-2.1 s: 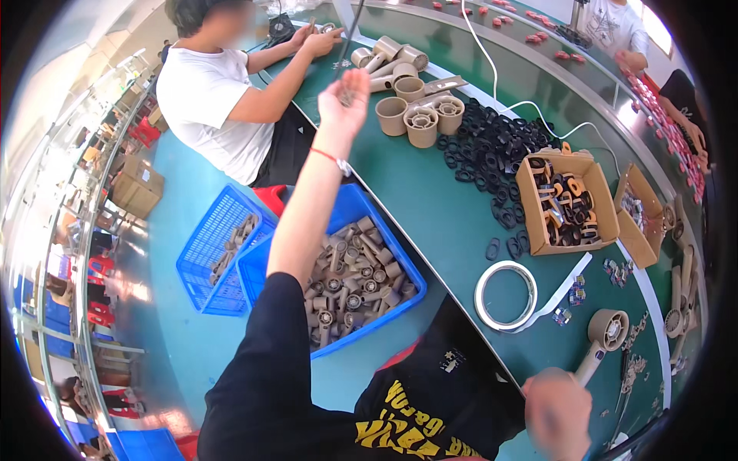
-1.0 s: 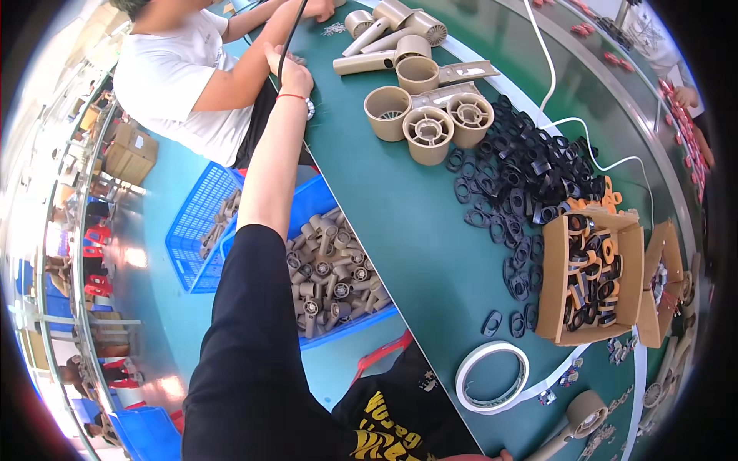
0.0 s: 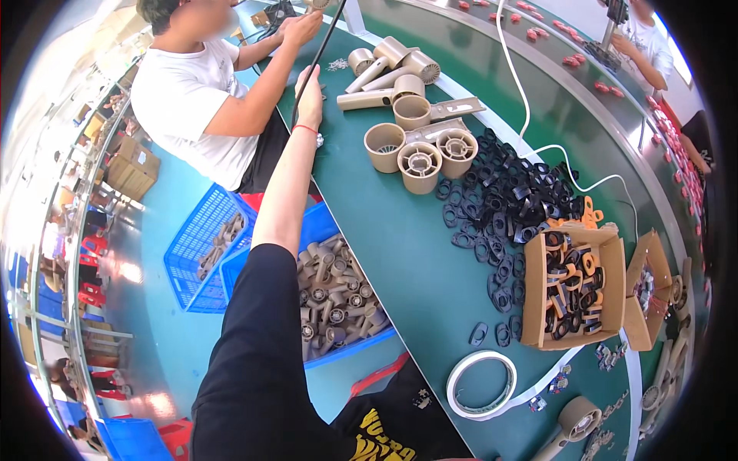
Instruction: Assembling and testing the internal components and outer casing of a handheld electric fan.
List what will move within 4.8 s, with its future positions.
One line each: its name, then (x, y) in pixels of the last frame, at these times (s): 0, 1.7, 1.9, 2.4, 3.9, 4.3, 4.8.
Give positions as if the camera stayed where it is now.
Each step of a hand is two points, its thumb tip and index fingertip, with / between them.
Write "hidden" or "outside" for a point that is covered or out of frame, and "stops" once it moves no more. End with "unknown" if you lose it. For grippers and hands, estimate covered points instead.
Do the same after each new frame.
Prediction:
beige handheld fan: (568, 430) (560, 427) (559, 437) (551, 450) hidden hidden hidden
left hand: (315, 65)/(314, 64) (517, 451)/(529, 450) (511, 450)/(526, 447) (510, 448)/(531, 440) (522, 444)/(517, 443) (523, 445)/(519, 444) (521, 455)/(521, 455)
right hand: outside/(500, 456) (545, 440)/(565, 432) (544, 446)/(559, 432) (538, 460)/(554, 441) unknown

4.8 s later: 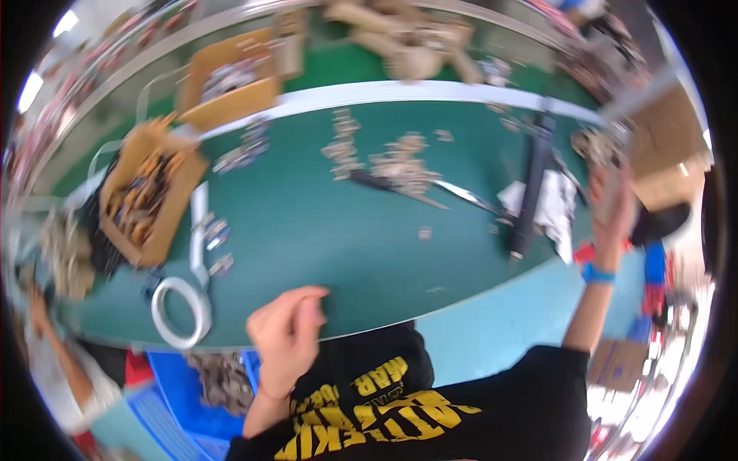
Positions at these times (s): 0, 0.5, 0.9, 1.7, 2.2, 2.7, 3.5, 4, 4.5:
beige handheld fan: (611, 173) (468, 203) (369, 198) outside (318, 258) (306, 296) (275, 364) (260, 395) (253, 360)
left hand: (305, 296)/(319, 291) (330, 298)/(335, 293) (332, 303)/(335, 300) (333, 303)/(333, 299) (306, 301)/(296, 283) (302, 304)/(277, 276) (278, 405)/(210, 287) (260, 420)/(209, 346) (227, 343)/(215, 300)
right hand: (625, 173)/(606, 159) (496, 207)/(409, 163) (404, 179)/(328, 191) (521, 374)/(453, 394) (339, 247)/(307, 285) (322, 299)/(295, 311) (309, 366)/(279, 360) (293, 402)/(269, 388) (273, 355)/(259, 356)

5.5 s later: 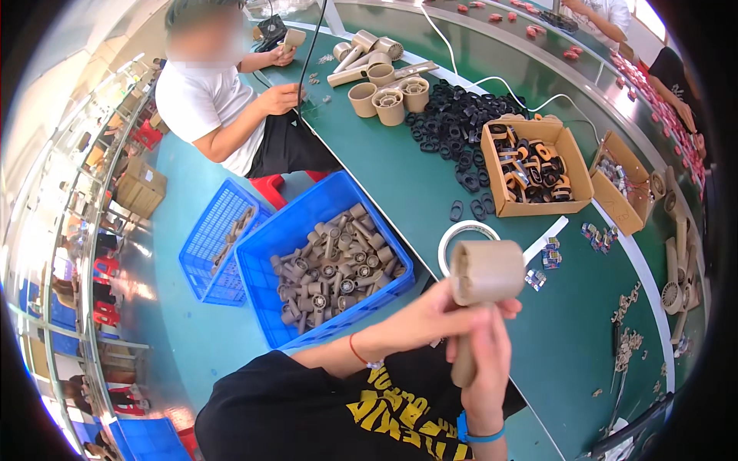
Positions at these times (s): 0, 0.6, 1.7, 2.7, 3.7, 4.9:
beige handheld fan: (479, 297) (404, 243) (414, 168) (590, 346) (586, 374) (549, 304)
small beige plastic clip: (326, 99) (326, 99) (326, 99) (333, 124) (659, 371) hidden
left hand: (491, 320)/(504, 271) (419, 239)/(423, 237) (440, 210)/(411, 172) (343, 125)/(341, 124) (636, 356)/(638, 352) (559, 312)/(578, 243)
right hand: (485, 322)/(465, 298) (575, 383)/(454, 398) (506, 305)/(508, 301) (578, 367)/(586, 341) (573, 397)/(584, 360) (526, 328)/(538, 302)

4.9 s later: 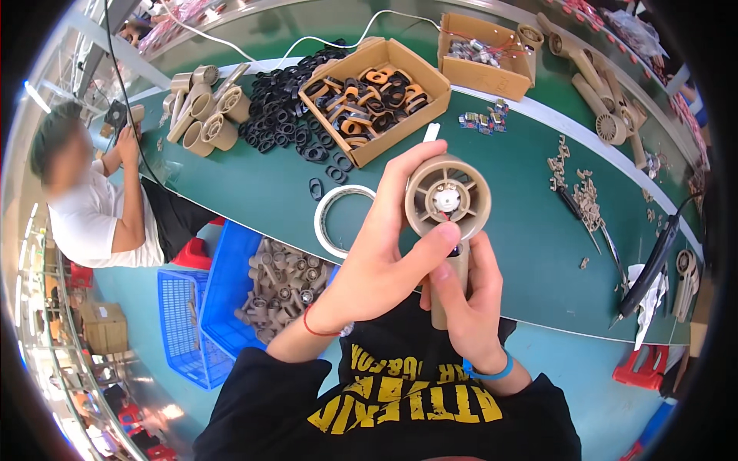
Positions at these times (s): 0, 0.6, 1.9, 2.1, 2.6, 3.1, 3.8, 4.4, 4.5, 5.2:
beige handheld fan: (447, 228) (368, 247) (189, 175) (186, 174) stops
left hand: (458, 234)/(440, 148) (345, 222)/(363, 171) (167, 171)/(170, 161) (168, 168)/(172, 158) (167, 164)/(177, 153) (164, 160)/(178, 150) stops
right hand: (437, 265)/(442, 228) (407, 255)/(349, 277) (433, 240)/(415, 243) (426, 251)/(412, 249) (419, 255)/(408, 252) (417, 255)/(408, 252) unknown

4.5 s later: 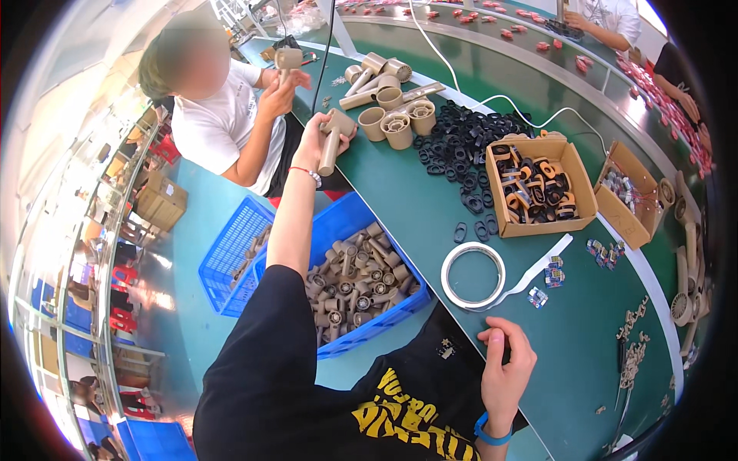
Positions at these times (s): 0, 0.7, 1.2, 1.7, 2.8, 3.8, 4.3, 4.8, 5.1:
beige handheld fan: (334, 136) (337, 138) (385, 187) (532, 345) (606, 357) (593, 359) stops
beige handheld fan: hidden (272, 99) (272, 99) (272, 99) (272, 99) (531, 282) (574, 299) stops
left hand: (329, 116)/(343, 116) (332, 117)/(341, 115) (370, 147)/(388, 134) (522, 375)/(558, 287) (432, 244)/(437, 220) (500, 299)/(519, 284) (533, 319)/(553, 298) (545, 326)/(554, 295) (541, 324)/(549, 300)
right hand: (499, 330)/(493, 324) (500, 329)/(494, 323) (494, 334)/(485, 321) (553, 365)/(506, 345) (612, 370)/(603, 338) (597, 373)/(583, 340) stops

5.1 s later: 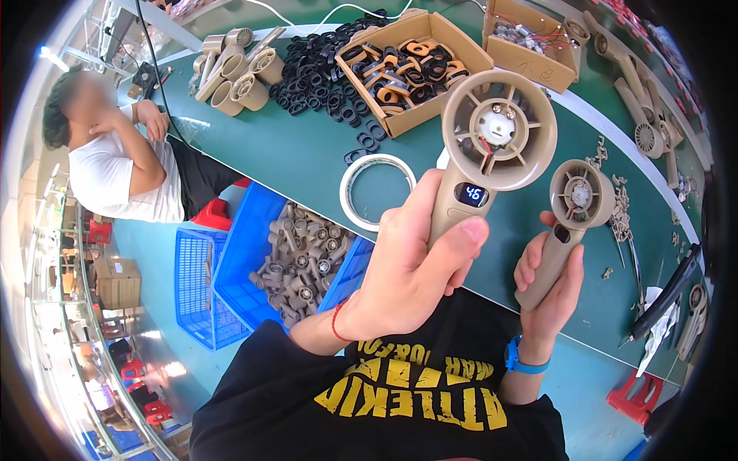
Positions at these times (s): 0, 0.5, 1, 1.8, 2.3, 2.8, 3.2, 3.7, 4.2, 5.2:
beige handheld fan: (568, 227) (631, 301) (701, 275) (691, 304) (691, 304) (691, 304) (691, 304) (691, 304) hidden hidden
beige handheld fan: (482, 173) (498, 200) (564, 243) (541, 242) (542, 236) (522, 237) (521, 247) (530, 231) (474, 249) (432, 276)
metal tweezers: (634, 259) (634, 259) (634, 259) (636, 255) (657, 334) (562, 342) (556, 344) (548, 338) (541, 344) (527, 343)
left hand: (473, 218)/(475, 183) (489, 235)/(492, 213) (548, 286)/(546, 264) (519, 277)/(537, 259) (527, 287)/(540, 237) (535, 301)/(539, 243) (535, 302)/(534, 253) (524, 310)/(534, 235) (496, 336)/(527, 222) (505, 329)/(525, 232)
right hand: (583, 241)/(545, 210) (631, 332)/(616, 279) (696, 274)/(700, 278) (640, 256)/(644, 243) (675, 301)/(678, 276) (554, 345)/(561, 312) (537, 332)/(555, 312) (534, 327)/(552, 309) (523, 337)/(548, 321) (505, 320)/(532, 318)

